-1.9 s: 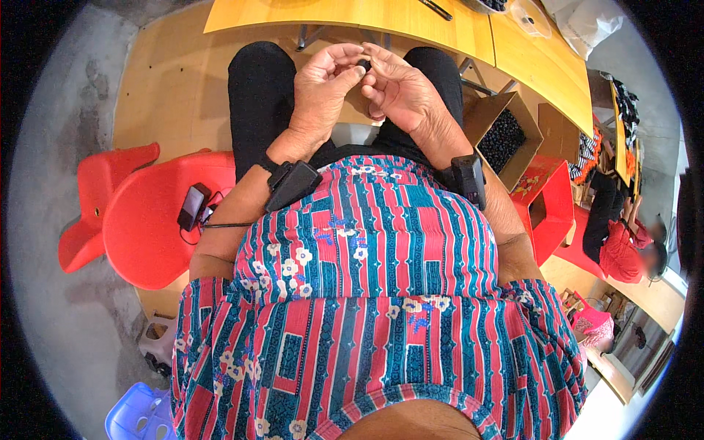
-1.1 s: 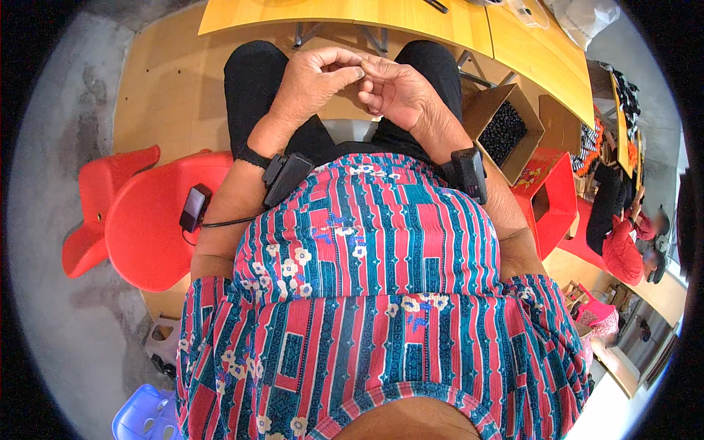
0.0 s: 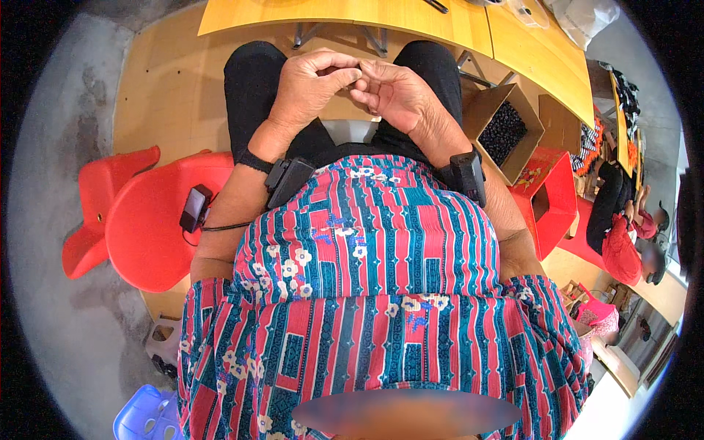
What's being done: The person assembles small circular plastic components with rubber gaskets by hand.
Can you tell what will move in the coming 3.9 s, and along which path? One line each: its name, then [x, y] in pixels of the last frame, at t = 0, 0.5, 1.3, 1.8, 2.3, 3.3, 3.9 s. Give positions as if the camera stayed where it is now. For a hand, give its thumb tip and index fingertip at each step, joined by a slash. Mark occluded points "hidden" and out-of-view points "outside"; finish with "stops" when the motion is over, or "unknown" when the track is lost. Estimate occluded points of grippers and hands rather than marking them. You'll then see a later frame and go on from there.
left hand: [354, 73]/[356, 66] [351, 71]/[353, 64] [361, 73]/[364, 55] [357, 75]/[357, 65] [354, 72]/[353, 62] [354, 75]/[351, 64] [351, 72]/[354, 56]

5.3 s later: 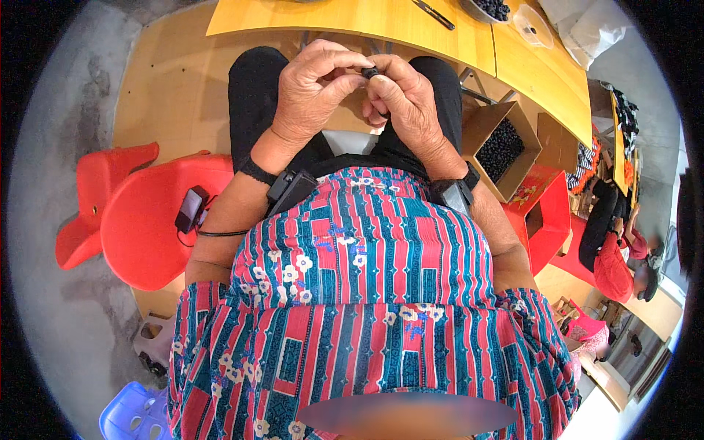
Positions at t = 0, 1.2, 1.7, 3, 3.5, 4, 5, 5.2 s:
left hand: [360, 78]/[365, 64] [366, 90]/[369, 85] [370, 83]/[373, 80] [369, 86]/[373, 81] [364, 82]/[368, 79] [366, 80]/[369, 76] [365, 91]/[363, 62] [371, 92]/[373, 58]
right hand: [375, 78]/[364, 76] [376, 78]/[368, 77] [381, 69]/[372, 71] [379, 75]/[375, 74] [380, 72]/[370, 71] [386, 69]/[373, 68] [371, 78]/[367, 91] [360, 89]/[363, 78]

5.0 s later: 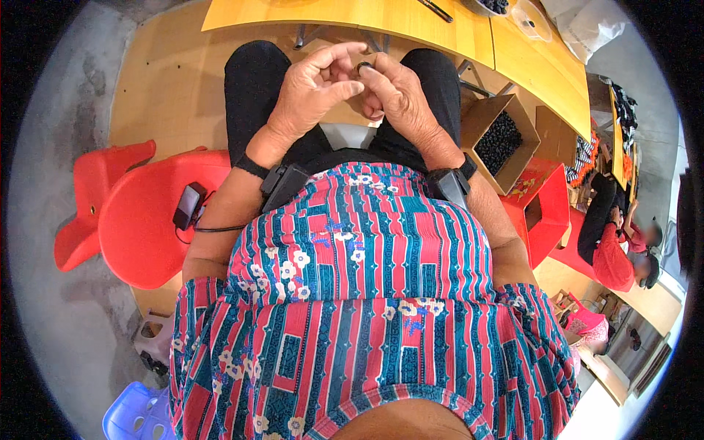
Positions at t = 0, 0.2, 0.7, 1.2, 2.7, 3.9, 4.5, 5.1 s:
left hand: [361, 83]/[359, 54] [368, 85]/[369, 50] [381, 93]/[386, 51] [386, 96]/[386, 53] [357, 69]/[358, 63] [375, 79]/[377, 53] [367, 74]/[375, 56] [350, 69]/[359, 68]
right hand: [367, 70]/[364, 83] [356, 81]/[360, 70] [356, 90]/[363, 65] [358, 91]/[364, 65] [377, 57]/[367, 73] [360, 82]/[361, 63] [370, 62]/[356, 77] [361, 68]/[351, 62]

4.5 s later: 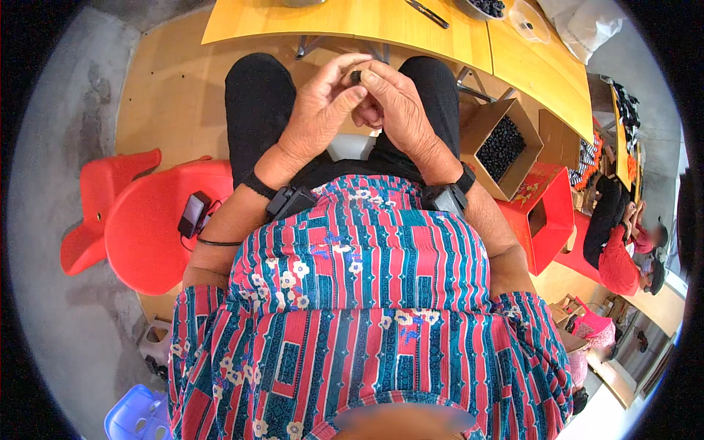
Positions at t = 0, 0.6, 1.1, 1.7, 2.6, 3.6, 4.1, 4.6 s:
left hand: [364, 87]/[372, 68] [348, 81]/[358, 80] [331, 107]/[339, 101] [327, 108]/[337, 104] [362, 95]/[371, 93] [330, 56]/[352, 59] [331, 64]/[349, 63] [332, 62]/[353, 59]
right hand: [366, 75]/[354, 89] [359, 80]/[349, 75] [475, 14]/[466, 15] [496, 8]/[491, 7] [324, 8]/[323, 3] [341, 13]/[343, 17] [303, 19]/[297, 8] [307, 11]/[303, 8]

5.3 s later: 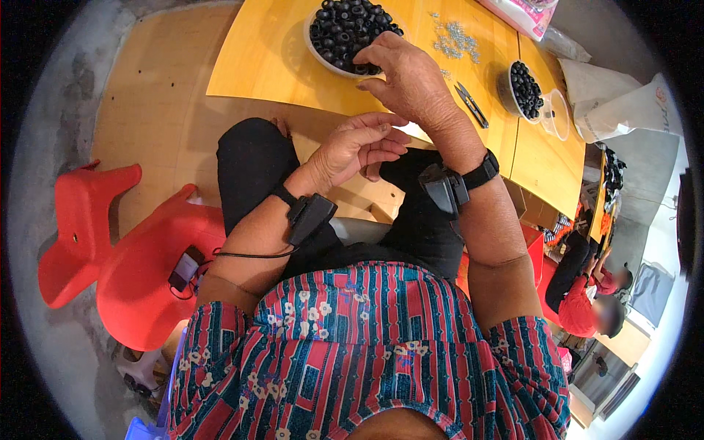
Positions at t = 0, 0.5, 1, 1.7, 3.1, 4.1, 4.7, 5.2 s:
left hand: [384, 124]/[402, 123] [384, 122]/[402, 122] [384, 122]/[400, 122] [379, 118]/[398, 121] [398, 126]/[405, 132] [402, 126]/[414, 131] [404, 127]/[414, 132] [404, 125]/[408, 131]
right hand: [368, 80]/[364, 61] [371, 84]/[372, 66] [376, 81]/[366, 61] [399, 101]/[397, 85] [329, 65]/[344, 46] [335, 60]/[350, 52] [336, 61]/[348, 50] [345, 67]/[353, 54]

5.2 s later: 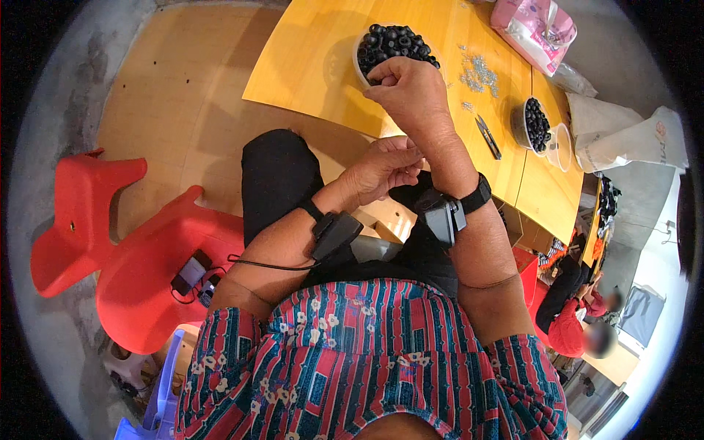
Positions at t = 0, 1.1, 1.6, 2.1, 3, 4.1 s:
left hand: [419, 151]/[422, 157] [414, 148]/[423, 158] [411, 158]/[418, 165] [408, 162]/[416, 167] [408, 154]/[412, 164] [401, 154]/[408, 161]
right hand: [370, 91]/[378, 79] [458, 143]/[450, 136] [471, 113]/[471, 109] [439, 77]/[438, 70] [432, 126]/[433, 120] [427, 160]/[433, 141]

